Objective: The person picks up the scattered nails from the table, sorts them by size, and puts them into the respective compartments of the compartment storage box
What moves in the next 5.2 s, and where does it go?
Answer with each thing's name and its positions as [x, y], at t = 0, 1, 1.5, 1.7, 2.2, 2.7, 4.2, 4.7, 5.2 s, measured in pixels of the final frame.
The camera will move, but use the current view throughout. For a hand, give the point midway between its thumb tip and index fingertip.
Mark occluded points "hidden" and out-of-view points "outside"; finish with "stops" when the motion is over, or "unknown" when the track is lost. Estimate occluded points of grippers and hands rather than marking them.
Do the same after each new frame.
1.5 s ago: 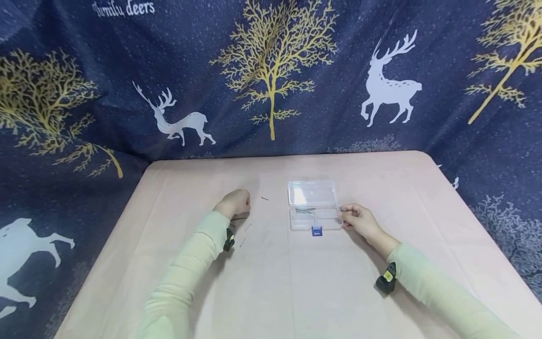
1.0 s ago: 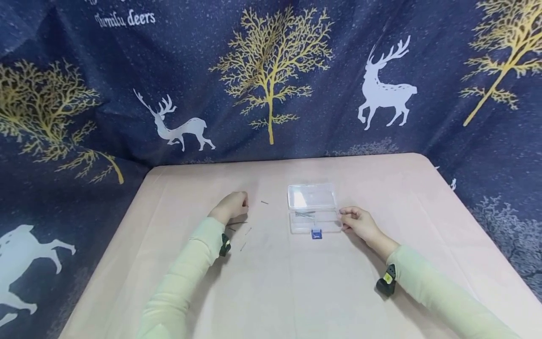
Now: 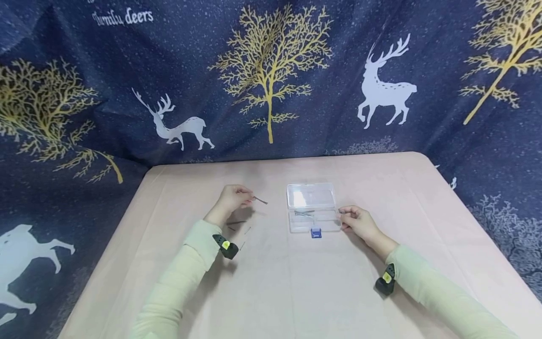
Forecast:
long metal nail: [259, 200] [293, 209] [300, 212] [302, 213] hidden hidden hidden hidden hidden
short metal nail: [247, 230] hidden hidden hidden hidden hidden hidden [256, 219] [270, 215]
left hand: [250, 194] [282, 206] [292, 208] [293, 208] [286, 205] [269, 214] [246, 229] [253, 221] [267, 217]

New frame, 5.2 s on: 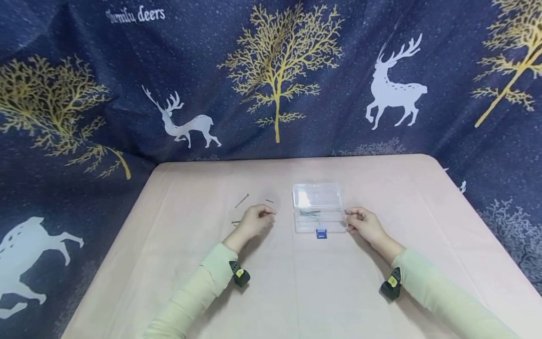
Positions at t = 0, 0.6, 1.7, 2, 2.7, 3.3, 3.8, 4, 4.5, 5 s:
short metal nail: [269, 201] [269, 201] [269, 201] [269, 201] [269, 201] [269, 201] [272, 202] [271, 201] [276, 204] [285, 208]
left hand: [273, 216] [292, 212] [297, 209] [282, 199] [266, 201] [266, 202] [265, 201] [265, 200] [272, 201] [281, 204]

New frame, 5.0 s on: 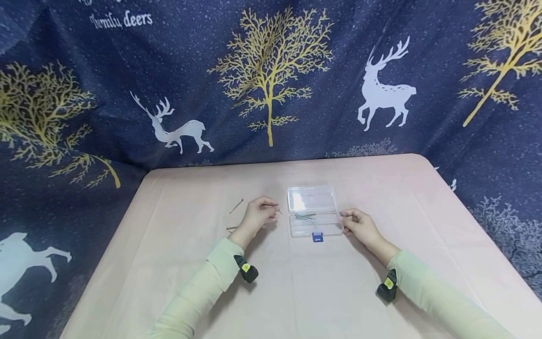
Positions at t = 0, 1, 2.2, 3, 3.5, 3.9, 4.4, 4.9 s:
long metal nail: [236, 206] [236, 206] [236, 206] [236, 206] [238, 205] [244, 208] [269, 209] [289, 211]
left hand: [276, 208] [294, 219] [249, 205] [232, 209] [230, 207] [238, 208] [262, 209] [282, 212]

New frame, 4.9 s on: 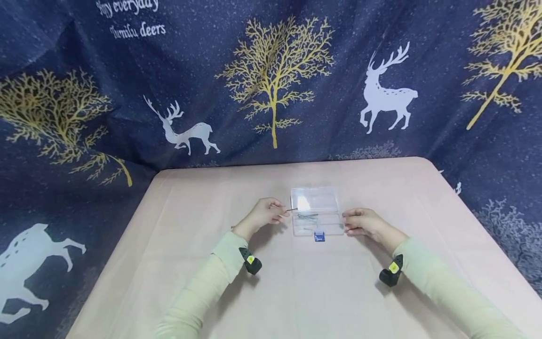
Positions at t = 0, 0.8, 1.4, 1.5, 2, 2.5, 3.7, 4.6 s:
long metal nail: [290, 210] [311, 214] hidden hidden hidden hidden hidden hidden
long metal nail: [234, 227] [234, 227] [234, 227] [234, 227] [234, 227] [234, 227] [234, 227] [247, 221]
left hand: [285, 211] [305, 212] [298, 206] [294, 206] [277, 210] [253, 217] [231, 228] [235, 221]

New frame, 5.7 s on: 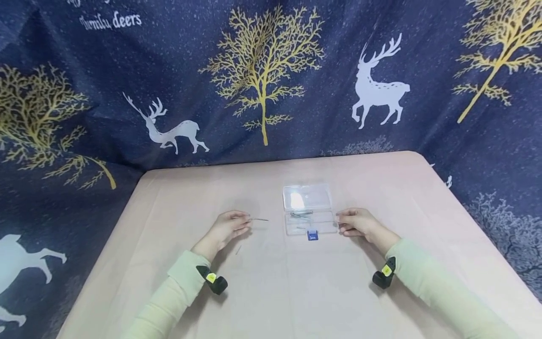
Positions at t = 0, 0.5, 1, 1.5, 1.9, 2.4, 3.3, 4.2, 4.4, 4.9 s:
long metal nail: [258, 219] [278, 210] [292, 208] [300, 212] [302, 214] hidden hidden hidden hidden hidden
left hand: [247, 219] [267, 211] [280, 206] [289, 209] [293, 212] [288, 211] [247, 216] [231, 226] [229, 229] [228, 232]

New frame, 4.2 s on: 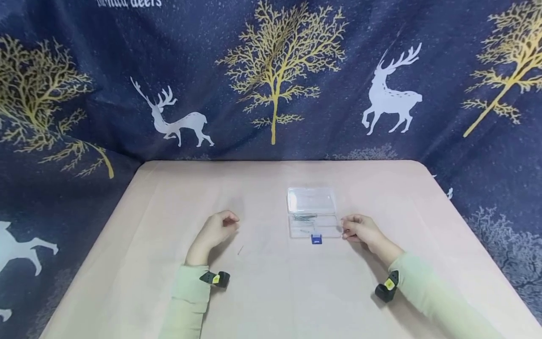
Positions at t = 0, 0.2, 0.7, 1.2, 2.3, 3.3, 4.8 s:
short metal nail: hidden hidden hidden hidden [246, 222] [276, 223] hidden
left hand: [236, 225] [233, 228] [232, 231] [231, 233] [242, 224] [269, 219] [293, 219]

